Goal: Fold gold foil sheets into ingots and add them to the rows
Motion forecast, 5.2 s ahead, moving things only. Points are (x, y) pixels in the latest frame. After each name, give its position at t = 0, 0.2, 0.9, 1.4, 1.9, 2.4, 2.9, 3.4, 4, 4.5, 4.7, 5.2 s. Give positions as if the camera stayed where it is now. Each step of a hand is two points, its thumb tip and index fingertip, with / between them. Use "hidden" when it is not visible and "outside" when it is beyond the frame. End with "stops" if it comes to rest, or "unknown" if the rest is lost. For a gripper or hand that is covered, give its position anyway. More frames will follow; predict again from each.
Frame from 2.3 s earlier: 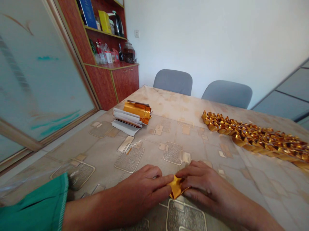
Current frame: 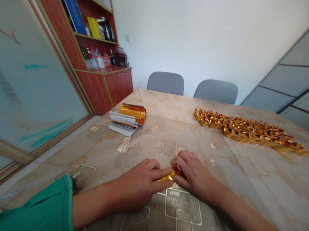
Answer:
folded gold foil sheet: (171, 175) (171, 174) (171, 175) (172, 172) (172, 176) (178, 164) (181, 159) (180, 166) (177, 163) (169, 150) (174, 155) (174, 153)
left hand: (157, 186)/(177, 187) (157, 188)/(178, 186) (157, 197)/(176, 191) (170, 174)/(168, 170) (171, 176)/(172, 172) (173, 165)/(171, 172) (177, 159)/(174, 164) (183, 163)/(179, 167) (187, 159)/(182, 157) (176, 146)/(171, 146) (180, 151)/(175, 150) (174, 150)/(171, 147)
right hand: (172, 174)/(175, 172) (173, 174)/(175, 171) (176, 170)/(176, 171) (178, 166)/(176, 167) (175, 170)/(176, 172) (182, 161)/(184, 166) (185, 160)/(181, 159) (190, 154)/(188, 164) (178, 164)/(185, 172) (181, 172)/(179, 167) (179, 163)/(182, 168) (186, 157)/(181, 145)

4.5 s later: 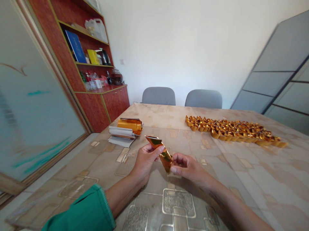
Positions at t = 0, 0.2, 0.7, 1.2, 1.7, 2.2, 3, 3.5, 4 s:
folded gold foil sheet: (162, 153) (166, 157) (166, 155) (167, 159) (165, 152) (167, 154) (168, 150) stops
left hand: (167, 148)/(164, 150) (170, 152)/(167, 153) (166, 152)/(164, 151) (168, 157)/(164, 156) (170, 157)/(165, 156) (167, 151)/(163, 153) (170, 155)/(166, 156) stops
right hand: (171, 169)/(171, 167) (170, 162)/(174, 168) (176, 157)/(172, 148) (173, 171)/(166, 168) (171, 164)/(173, 167) (170, 170)/(168, 168) (172, 157)/(175, 163) (172, 158)/(176, 163) (171, 159)/(173, 162)

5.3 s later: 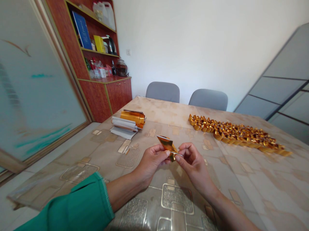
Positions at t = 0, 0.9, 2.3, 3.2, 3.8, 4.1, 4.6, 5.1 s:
folded gold foil sheet: (169, 148) (169, 148) (173, 147) (177, 149) (172, 156) (173, 157) (171, 158) (172, 155)
left hand: (173, 152)/(172, 150) (172, 152)/(172, 151) (175, 161)/(174, 152) (173, 156)/(179, 156) (172, 153)/(167, 152) (173, 152)/(168, 152) (168, 153)/(164, 151) (171, 153)/(165, 152)
right hand: (176, 155)/(179, 152) (171, 159)/(172, 164) (173, 158)/(177, 165) (177, 157)/(179, 165) (174, 155)/(174, 163) (173, 157)/(178, 164) (174, 167)/(165, 163) (175, 166)/(168, 164)

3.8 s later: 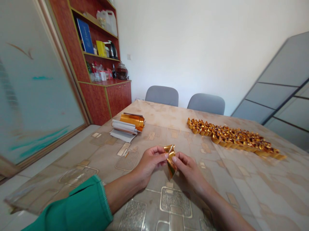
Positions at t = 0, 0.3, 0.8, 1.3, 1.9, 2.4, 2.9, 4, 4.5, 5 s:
left hand: (171, 155)/(166, 154) (172, 155)/(166, 155) (167, 156)/(163, 154) (170, 156)/(164, 155) (174, 155)/(169, 157) (173, 154)/(170, 156) (175, 157)/(175, 157) (176, 159)/(174, 159) (173, 157)/(169, 156) (173, 155)/(171, 154)
right hand: (173, 158)/(173, 166) (171, 160)/(177, 167) (172, 170)/(163, 165) (174, 169)/(166, 167) (175, 156)/(180, 164) (175, 157)/(179, 166) (172, 160)/(179, 170) (171, 162)/(179, 164) (173, 159)/(177, 162) (176, 157)/(177, 164)

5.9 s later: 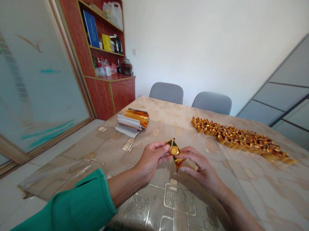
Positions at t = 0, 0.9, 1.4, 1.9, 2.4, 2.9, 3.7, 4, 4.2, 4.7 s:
folded gold foil sheet: (175, 153) (178, 152) (178, 151) (178, 151) (177, 152) (175, 151) (176, 152) (179, 150) (182, 149) (183, 150)
left hand: (173, 146)/(170, 147) (179, 153)/(179, 151) (179, 153)/(179, 151) (179, 154)/(175, 152) (178, 154)/(174, 151) (177, 154)/(173, 150) (177, 153)/(174, 153) (182, 158)/(178, 153) (180, 156)/(174, 152) (183, 161)/(180, 160)
right hand: (182, 168)/(175, 158) (179, 159)/(180, 165) (179, 155)/(181, 163) (178, 155)/(186, 152) (178, 157)/(183, 157) (178, 155)/(182, 159) (176, 158)/(179, 163) (179, 156)/(183, 161) (183, 153)/(185, 160) (185, 154)/(186, 160)

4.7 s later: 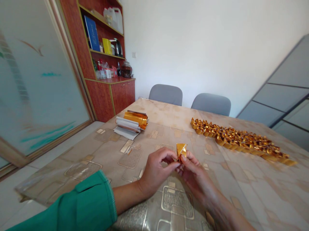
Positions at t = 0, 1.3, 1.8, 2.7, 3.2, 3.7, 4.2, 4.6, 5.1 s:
folded gold foil sheet: (181, 152) (173, 151) (174, 153) (176, 156) (174, 153) (175, 152) (172, 151) (172, 152) (178, 151)
left hand: (180, 163)/(177, 162) (175, 153)/(173, 151) (177, 155)/(173, 154) (180, 158)/(176, 159) (176, 155)/(173, 154) (176, 154)/(171, 156) (173, 152)/(170, 152) (174, 152)/(171, 154) (171, 149)/(169, 150)
right hand: (182, 156)/(184, 162) (180, 158)/(180, 157) (183, 154)/(181, 160) (182, 154)/(182, 165) (179, 158)/(180, 161) (180, 156)/(181, 162) (185, 152)/(181, 159) (177, 159)/(178, 167) (180, 155)/(181, 159)

